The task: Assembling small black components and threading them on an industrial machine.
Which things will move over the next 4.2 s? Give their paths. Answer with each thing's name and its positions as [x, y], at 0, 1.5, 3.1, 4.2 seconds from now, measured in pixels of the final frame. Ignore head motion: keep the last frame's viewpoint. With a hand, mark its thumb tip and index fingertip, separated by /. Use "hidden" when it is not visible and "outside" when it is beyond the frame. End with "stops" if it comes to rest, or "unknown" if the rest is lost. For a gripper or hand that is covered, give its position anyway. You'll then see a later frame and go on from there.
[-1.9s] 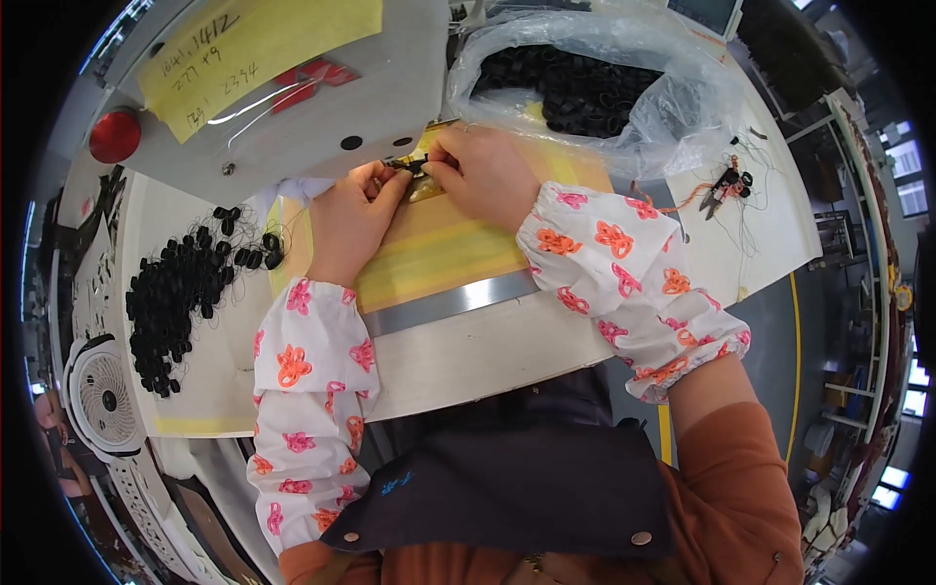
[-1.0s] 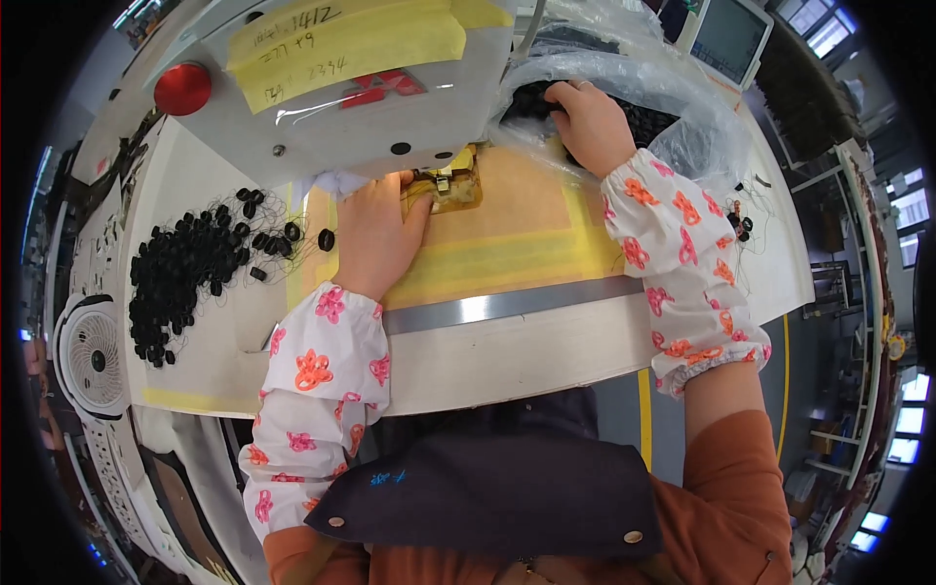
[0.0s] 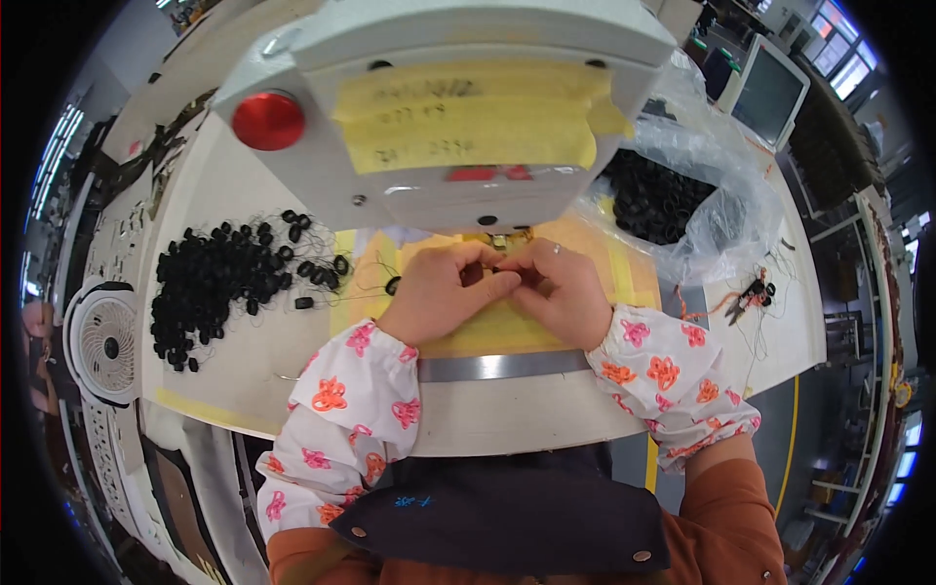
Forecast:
small black fabric loop: [493, 271] [493, 235] [488, 233] [496, 364]
left hand: [509, 278]/[492, 270] [485, 245]/[473, 244] [477, 239]/[464, 240] [497, 274]/[501, 267]
right hand: [510, 285]/[506, 261] [512, 239]/[515, 232] [505, 238]/[513, 231] [497, 368]/[491, 353]

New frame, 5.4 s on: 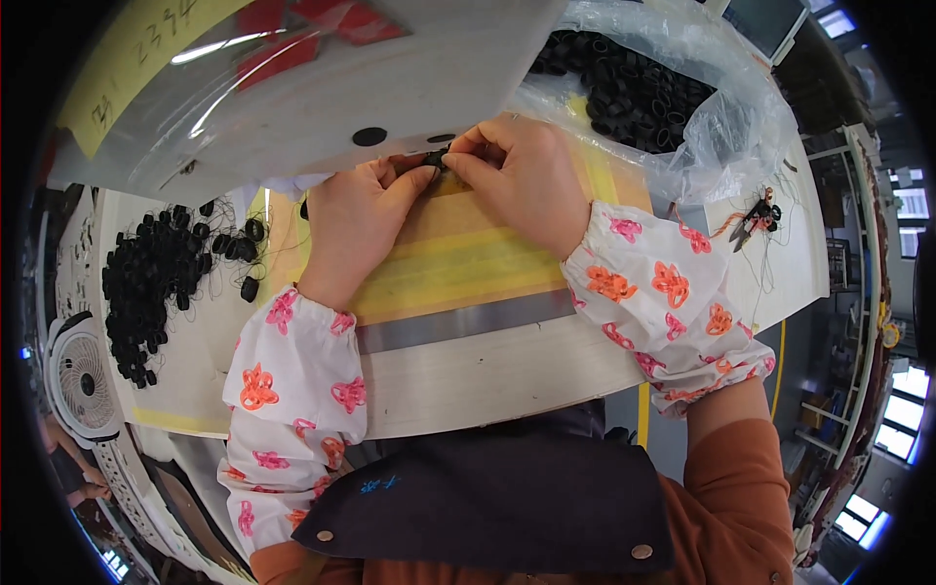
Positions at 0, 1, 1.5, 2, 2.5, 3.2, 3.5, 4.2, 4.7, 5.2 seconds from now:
small black fabric loop: [306, 209] hidden hidden hidden [255, 231] stops
small black fabric loop: [436, 158] [436, 162] [430, 158] [435, 147] [348, 208] [305, 222] [305, 222] hidden hidden hidden
small black fabric loop: hidden hidden hidden hidden hidden hidden [471, 175] [460, 176] [451, 181] [442, 186]
left hand: [425, 169]/[415, 163] [417, 167]/[411, 164] [414, 165]/[404, 166] [418, 162]/[405, 164] [326, 223]/[309, 245] [411, 166]/[398, 159] [400, 160]/[386, 162] [400, 164]/[391, 165] [449, 215]/[434, 203] [433, 200]/[428, 193]
right hand: [457, 159]/[465, 152] [464, 159]/[476, 155] [455, 156]/[466, 152] [456, 152]/[467, 148] [524, 128]/[531, 114] [628, 110]/[618, 91] [487, 176]/[474, 158] [462, 189]/[461, 153] [457, 220]/[419, 186] [451, 200]/[446, 171]

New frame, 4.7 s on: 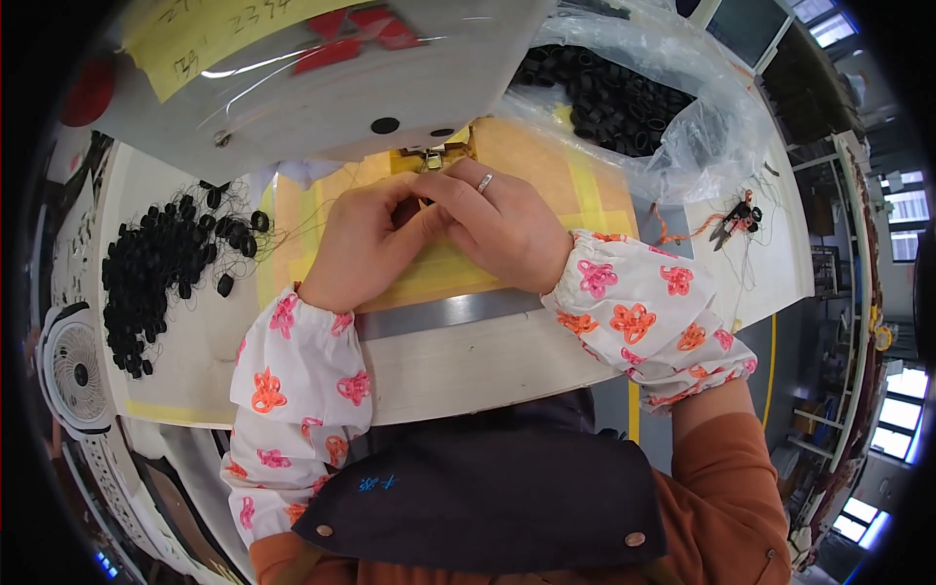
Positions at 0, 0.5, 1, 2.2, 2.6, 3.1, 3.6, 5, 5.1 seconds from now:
small black fabric loop: [448, 182] [440, 187] [433, 160] [437, 155] [434, 155] [425, 153] [448, 184] [434, 161] [435, 162]
left hand: [446, 212]/[432, 203] [431, 199]/[427, 194] [424, 174]/[412, 166] [423, 162]/[406, 168] [417, 160]/[404, 166] [403, 160]/[389, 166] [418, 216]/[425, 200] [421, 165]/[404, 175] [421, 165]/[403, 175]
right hand: [453, 218]/[420, 183] [448, 200]/[444, 172] [450, 169]/[455, 156] [460, 154]/[467, 153] [452, 156]/[460, 149] [442, 153]/[456, 147] [436, 203]/[445, 193] [451, 160]/[457, 155] [454, 160]/[462, 157]

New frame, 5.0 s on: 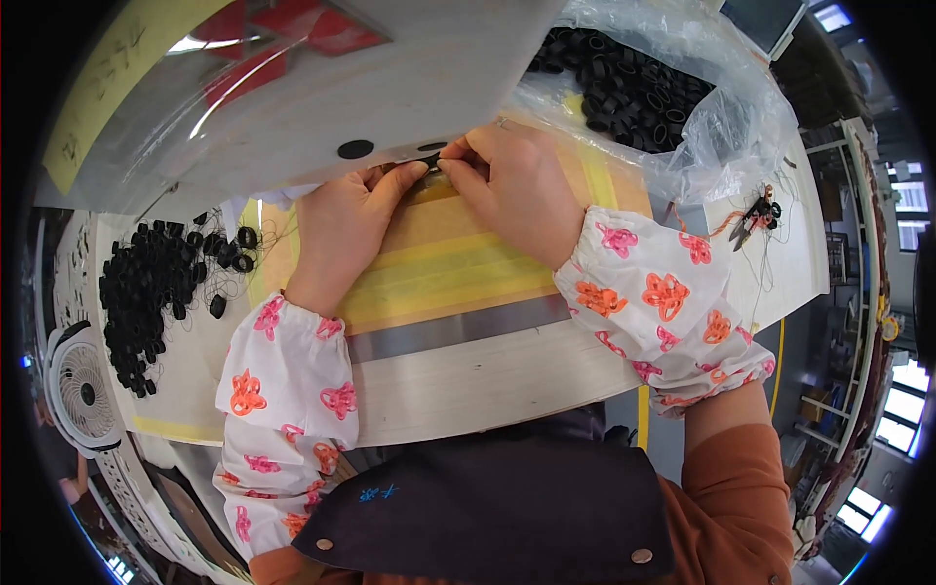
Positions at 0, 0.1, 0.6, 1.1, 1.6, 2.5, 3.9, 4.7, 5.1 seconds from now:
small black fabric loop: [431, 161] [431, 161] [431, 164] [433, 164] [424, 162] [281, 241] [297, 240] stops
small black fabric loop: hidden hidden hidden hidden hidden hidden [475, 185] [471, 204] [471, 205]
left hand: [417, 166]/[399, 176] [417, 165]/[399, 176] [412, 172]/[404, 170] [416, 170]/[406, 167] [406, 168]/[396, 174] [253, 227]/[255, 245] [422, 202]/[416, 195] [434, 209]/[434, 194] [430, 212]/[431, 197]
right hand: [450, 159]/[457, 153] [453, 160]/[462, 155] [455, 165]/[461, 158] [456, 163]/[464, 155] [449, 158]/[457, 153] [631, 94]/[630, 80] [460, 194]/[440, 159] [461, 219]/[450, 176] [476, 208]/[450, 182]

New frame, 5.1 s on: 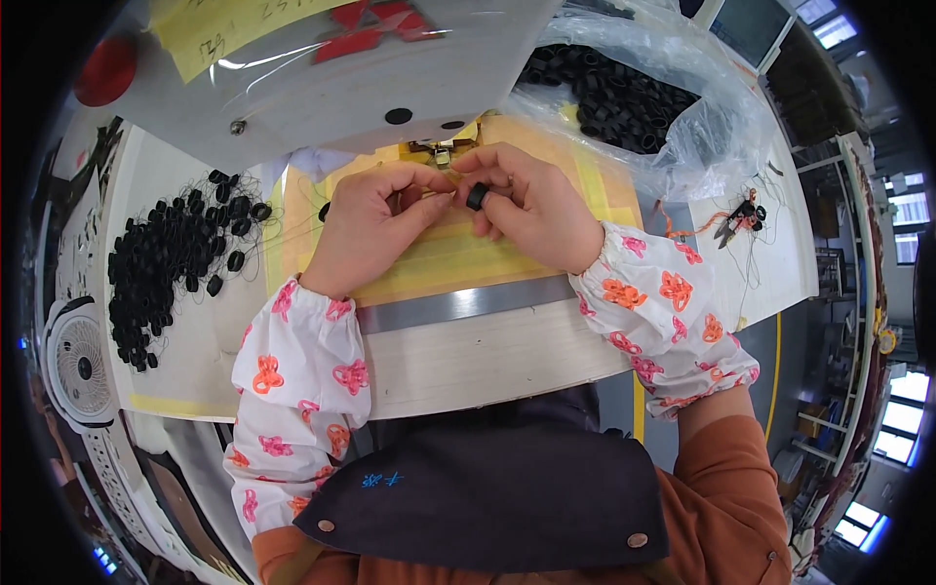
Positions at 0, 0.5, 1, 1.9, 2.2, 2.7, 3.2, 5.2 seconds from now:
small black fabric loop: [477, 196] [457, 203] [427, 189] [441, 157] [441, 153] [438, 152] [438, 153] [464, 223]
left hand: [440, 201]/[441, 189] [454, 227]/[455, 192] [444, 197]/[441, 188] [435, 169]/[421, 160] [434, 161]/[421, 160] [425, 158]/[413, 158] [427, 159]/[415, 161] [432, 192]/[434, 192]
right hand: [481, 199]/[459, 176] [470, 203]/[454, 173] [458, 206]/[447, 191] [460, 165]/[465, 157] [461, 156]/[464, 148] [461, 151]/[466, 146] [458, 151]/[468, 145] [461, 256]/[459, 241]

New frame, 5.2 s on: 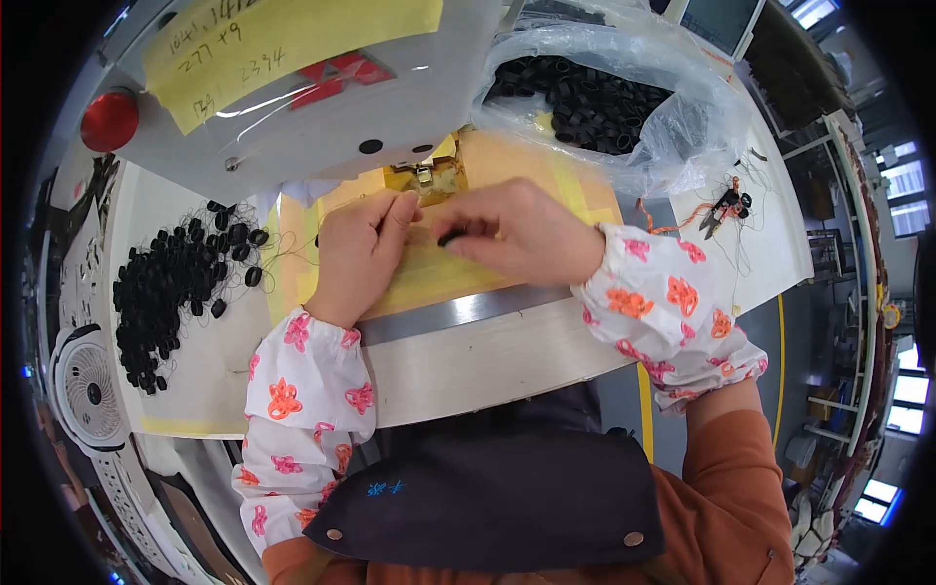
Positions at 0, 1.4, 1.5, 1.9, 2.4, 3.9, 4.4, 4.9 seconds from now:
small black fabric loop: [450, 237] [425, 177] [425, 174] [422, 176] [420, 174] [303, 236] stops
small black fabric loop: hidden hidden hidden hidden hidden hidden [461, 191] [446, 204]
left hand: [418, 210]/[420, 210] [414, 187]/[403, 193] [415, 185]/[402, 190] [416, 182]/[397, 189] [408, 184]/[396, 192] [401, 191]/[386, 186] [399, 186]/[383, 190] [404, 183]/[392, 184]
right hand: [449, 269]/[446, 255] [447, 178]/[454, 170] [447, 177]/[454, 170] [444, 176]/[451, 169] [442, 176]/[451, 170] [530, 91]/[517, 73] [462, 196]/[454, 185] [455, 206]/[443, 189]

